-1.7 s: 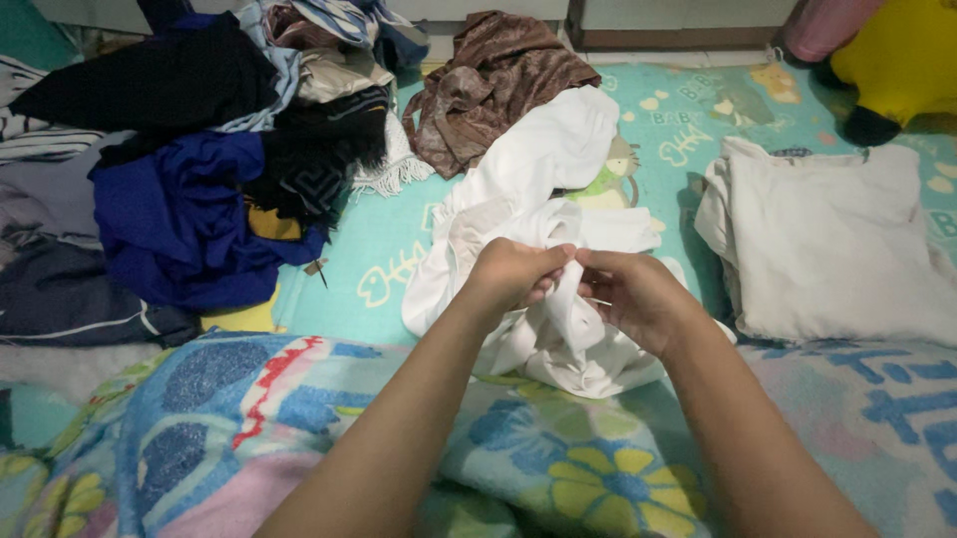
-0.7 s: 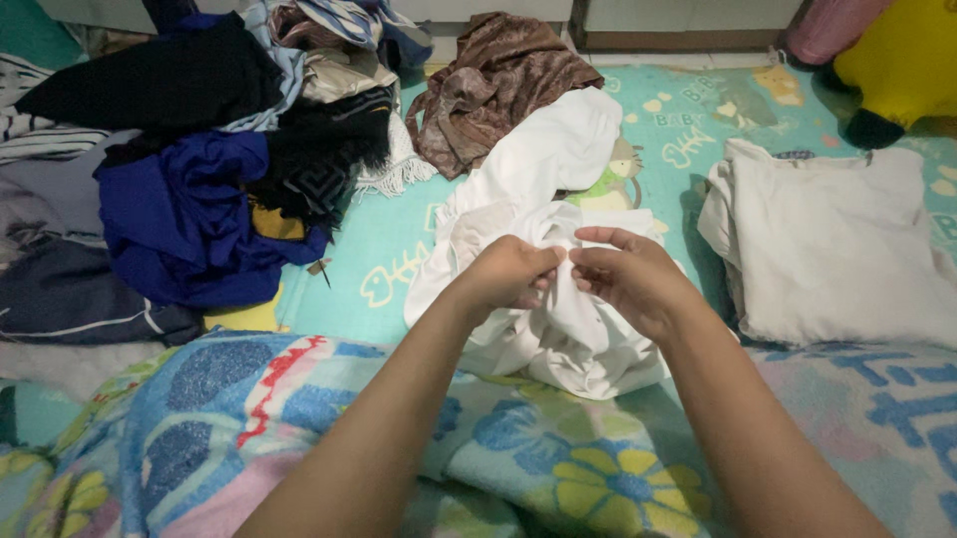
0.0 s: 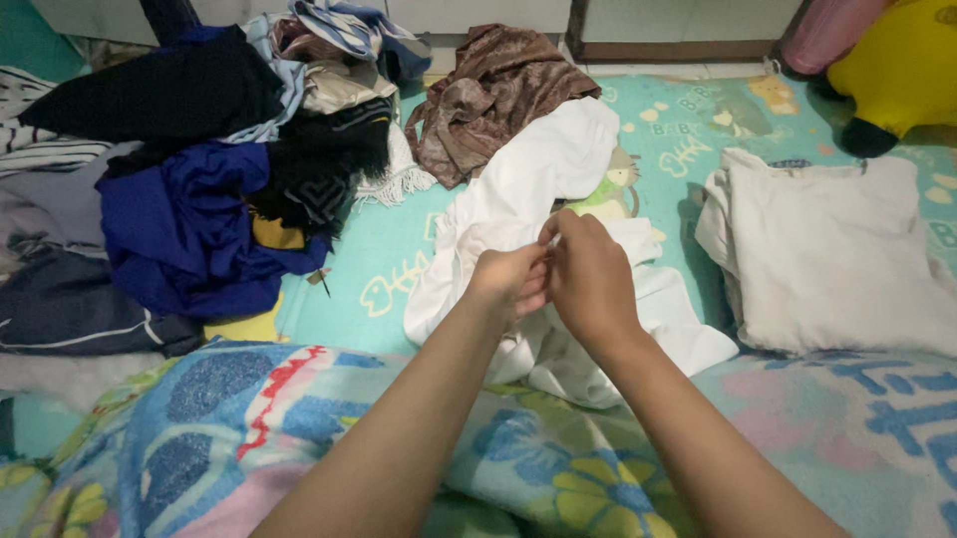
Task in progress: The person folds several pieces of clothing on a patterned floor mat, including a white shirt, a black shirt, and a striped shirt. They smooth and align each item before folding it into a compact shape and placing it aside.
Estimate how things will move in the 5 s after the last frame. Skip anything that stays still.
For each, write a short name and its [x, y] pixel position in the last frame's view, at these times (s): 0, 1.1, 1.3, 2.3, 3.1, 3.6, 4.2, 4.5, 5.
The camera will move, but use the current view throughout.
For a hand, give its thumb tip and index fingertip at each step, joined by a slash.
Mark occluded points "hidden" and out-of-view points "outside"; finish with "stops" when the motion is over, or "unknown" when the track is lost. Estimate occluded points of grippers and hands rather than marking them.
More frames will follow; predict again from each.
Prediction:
white button-up shirt: [523, 232] [564, 276] [563, 275] [609, 271] [528, 247] [618, 202] [523, 216] [540, 61] [515, 107]
left hand: [548, 243]/[548, 257] [568, 243]/[562, 234] [553, 243]/[552, 221] [444, 234]/[425, 228] [398, 160]/[395, 169] [583, 59]/[582, 71] [421, 110]/[436, 118] [388, 135]/[388, 142] [269, 217]/[251, 245]
right hand: [556, 255]/[550, 235] [595, 254]/[593, 255] [632, 242]/[627, 247] [926, 163]/[931, 154] [629, 157]/[622, 160] [693, 28]/[676, 25] [536, 163]/[545, 139] outside [492, 185]/[477, 173]

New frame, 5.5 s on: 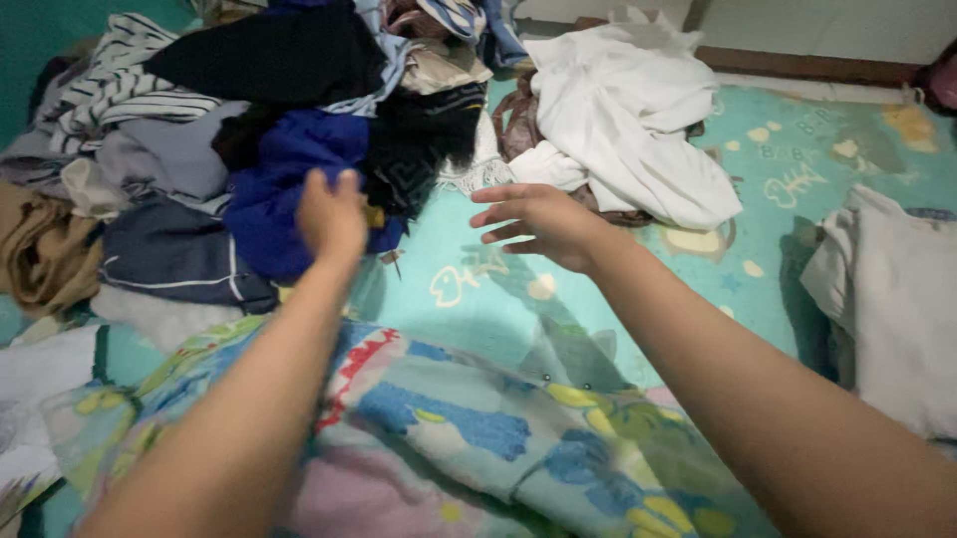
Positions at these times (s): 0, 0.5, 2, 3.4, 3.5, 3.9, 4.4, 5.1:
black shirt: [272, 57] [272, 57] [530, 209] [641, 294] [621, 288] [698, 145] [623, 204] [666, 292]
left hand: [345, 174]/[324, 181] [372, 108]/[379, 127] [612, 267]/[618, 287] [569, 246]/[564, 269] [540, 234]/[537, 263] [426, 90]/[438, 94] outside [560, 139]/[540, 128]
right hand: [495, 208]/[478, 198] [460, 203]/[448, 203] [611, 173]/[572, 191] [607, 279]/[607, 280] [629, 262]/[620, 272] outside [797, 208]/[818, 183] [815, 134]/[737, 145]

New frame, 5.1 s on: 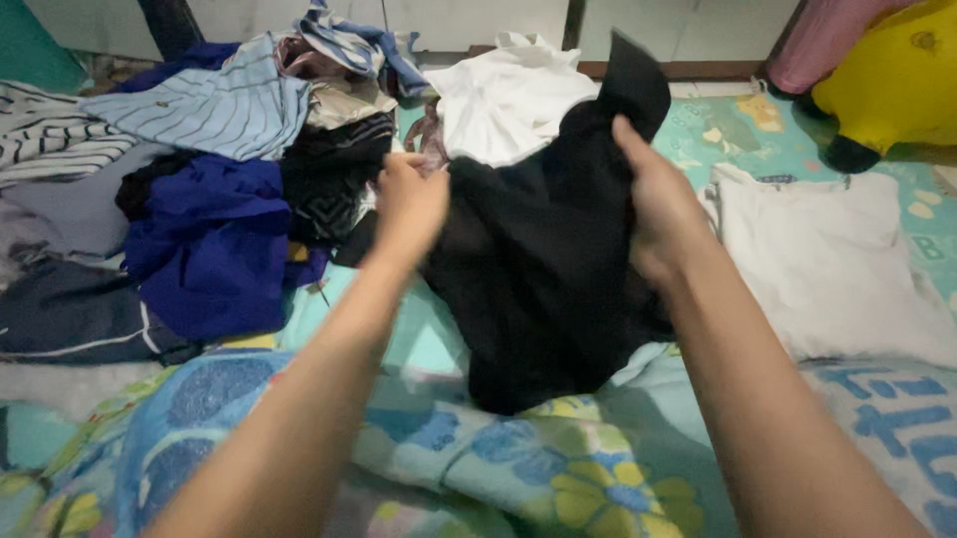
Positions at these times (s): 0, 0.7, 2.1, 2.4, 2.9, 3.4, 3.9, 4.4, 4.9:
black shirt: [538, 262] [536, 306] [555, 309] [550, 312] [546, 320] [545, 324] [561, 321] [568, 321] [571, 321]
left hand: [443, 151]/[426, 145] [530, 200]/[522, 192] [564, 180]/[562, 196] [547, 188]/[553, 207] [544, 199]/[547, 220] [538, 234]/[534, 221] [563, 222]/[572, 215] [593, 241]/[570, 220] [582, 242]/[568, 238]
right hand: [618, 116]/[575, 134] [593, 199]/[595, 195] [578, 189]/[570, 189] [564, 196]/[563, 194] [552, 210]/[556, 213] [549, 229]/[546, 242] [579, 227]/[575, 231] [594, 229]/[582, 235] [586, 223]/[578, 229]

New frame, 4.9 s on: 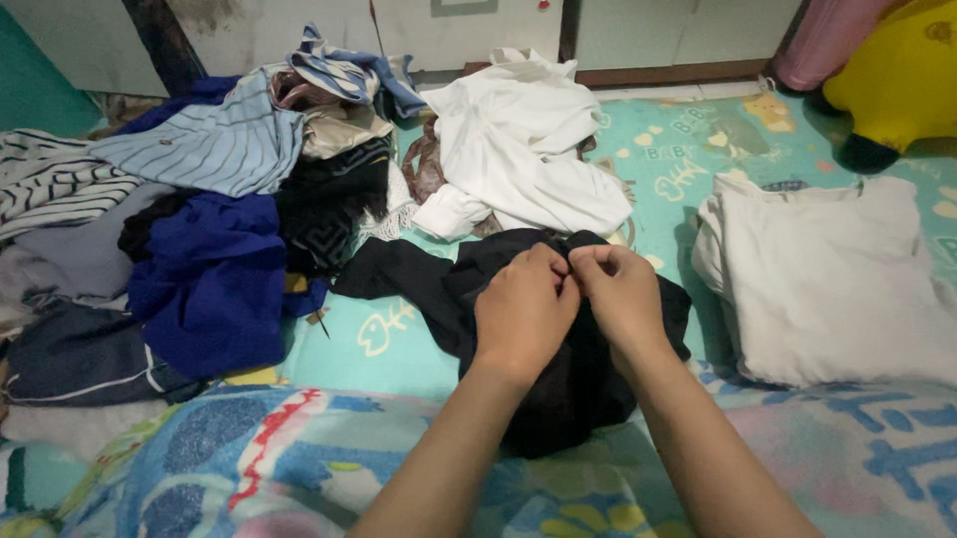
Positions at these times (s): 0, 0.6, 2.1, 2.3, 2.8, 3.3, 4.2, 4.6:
black shirt: [565, 359] [565, 355] [550, 358] [544, 346] [526, 318] [531, 319] [528, 339] [534, 348]
left hand: [573, 277]/[558, 272] [572, 282]/[558, 277] [530, 243]/[520, 231] [540, 182]/[531, 187] [512, 161]/[509, 182] [505, 177]/[485, 196] [522, 194]/[507, 206] [535, 230]/[526, 235]
right hand: [578, 255]/[571, 260] [578, 255]/[572, 258] [560, 233]/[554, 255] [555, 177]/[545, 204] [522, 162]/[526, 178] [518, 170]/[525, 179] [548, 242]/[551, 253] [560, 225]/[549, 225]

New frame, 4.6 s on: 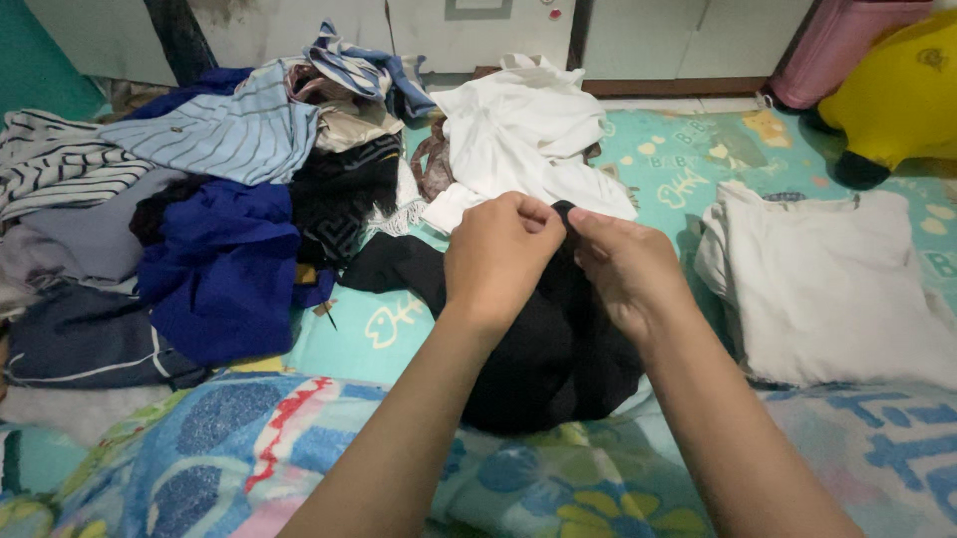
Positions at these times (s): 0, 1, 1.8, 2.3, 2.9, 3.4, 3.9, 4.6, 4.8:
black shirt: [550, 332] [547, 338] [547, 336] [552, 339] [558, 291] [535, 248] [545, 324] stops
left hand: [558, 218]/[548, 223] [558, 237]/[550, 249] [557, 236]/[546, 247] [561, 239]/[565, 256] [563, 119]/[554, 169] [506, 7]/[527, 50] [550, 153]/[546, 205] [562, 197]/[549, 213] [558, 205]/[548, 220]
right hand: [580, 216]/[568, 216] [576, 237]/[568, 236] [569, 234]/[564, 250] [576, 242]/[585, 244] [588, 202]/[599, 196] [560, 182]/[568, 182] [564, 187]/[582, 195] [584, 192]/[582, 194] [589, 201]/[590, 208]

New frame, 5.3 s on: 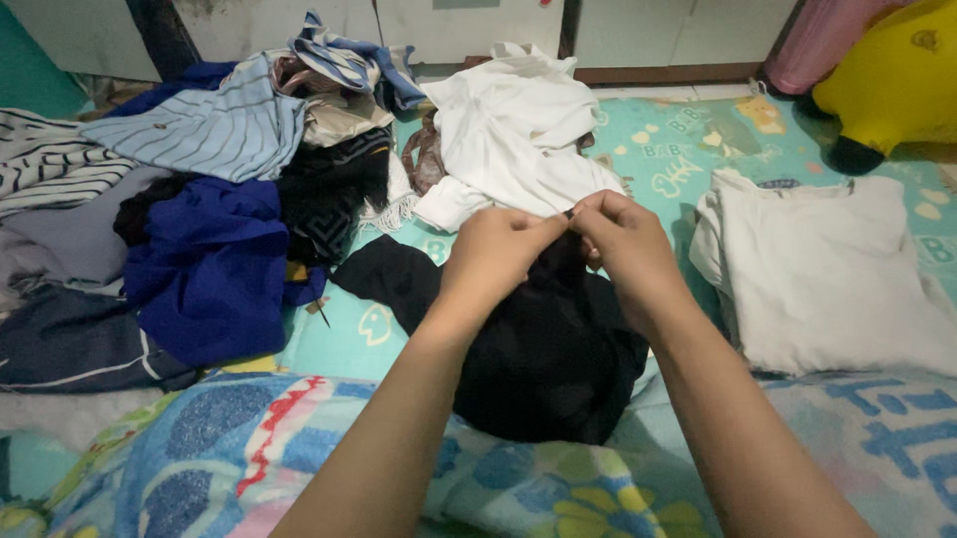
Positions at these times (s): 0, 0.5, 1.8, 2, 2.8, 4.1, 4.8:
black shirt: [541, 341] [538, 344] [542, 346] [544, 344] [544, 342] [523, 258] [512, 270]
left hand: [562, 221]/[546, 244] [555, 247]/[550, 257] [557, 231]/[555, 256] [559, 226]/[557, 251] [543, 229]/[551, 243] [447, 52]/[471, 57] [470, 85]/[479, 90]
right hand: [576, 215]/[573, 225] [575, 239]/[582, 252] [573, 232]/[567, 242] [578, 225]/[564, 232] [563, 235]/[567, 229] [621, 170]/[618, 187] [540, 203]/[534, 211]

